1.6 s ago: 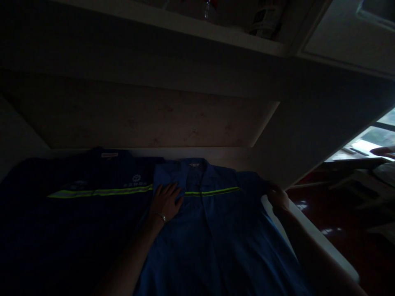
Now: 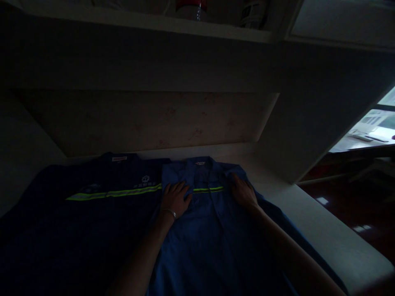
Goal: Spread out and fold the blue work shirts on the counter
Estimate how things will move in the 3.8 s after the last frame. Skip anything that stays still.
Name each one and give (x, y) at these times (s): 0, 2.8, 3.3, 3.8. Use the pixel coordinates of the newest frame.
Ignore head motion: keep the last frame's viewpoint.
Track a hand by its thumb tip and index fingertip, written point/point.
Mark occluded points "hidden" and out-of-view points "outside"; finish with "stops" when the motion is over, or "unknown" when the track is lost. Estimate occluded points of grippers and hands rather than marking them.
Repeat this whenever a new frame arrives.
lighter blue work shirt: (210, 230) hidden hidden (232, 208)

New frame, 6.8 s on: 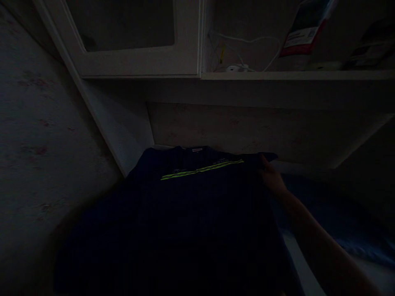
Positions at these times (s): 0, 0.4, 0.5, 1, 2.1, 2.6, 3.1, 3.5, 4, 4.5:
navy work shirt with reflective stripe: (207, 222) (226, 240) (228, 237) (221, 233) (223, 229) (223, 226) (223, 224) (224, 222) (218, 229) (217, 236)
right hand: (258, 170)/(262, 157) (290, 195)/(296, 184) (272, 204)/(274, 193) (250, 217)/(247, 208) (284, 197)/(289, 197) unknown

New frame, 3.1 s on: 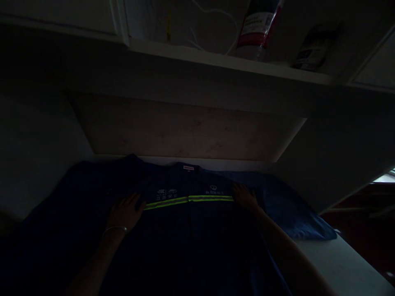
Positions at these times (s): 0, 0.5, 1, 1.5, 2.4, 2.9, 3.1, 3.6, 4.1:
navy work shirt with reflective stripe: (190, 243) (190, 242) (187, 257) (192, 261) (192, 256) (194, 252) (194, 252) (194, 253) (192, 247)
left hand: (144, 202)/(140, 194) (143, 202)/(141, 194) (120, 220)/(117, 215) (112, 212)/(106, 205) (169, 205)/(167, 195) stops
right hand: (235, 191)/(231, 187) (236, 187)/(235, 181) (206, 217)/(201, 211) (206, 213)/(203, 210) (209, 210)/(206, 206) (263, 192)/(265, 194) unknown

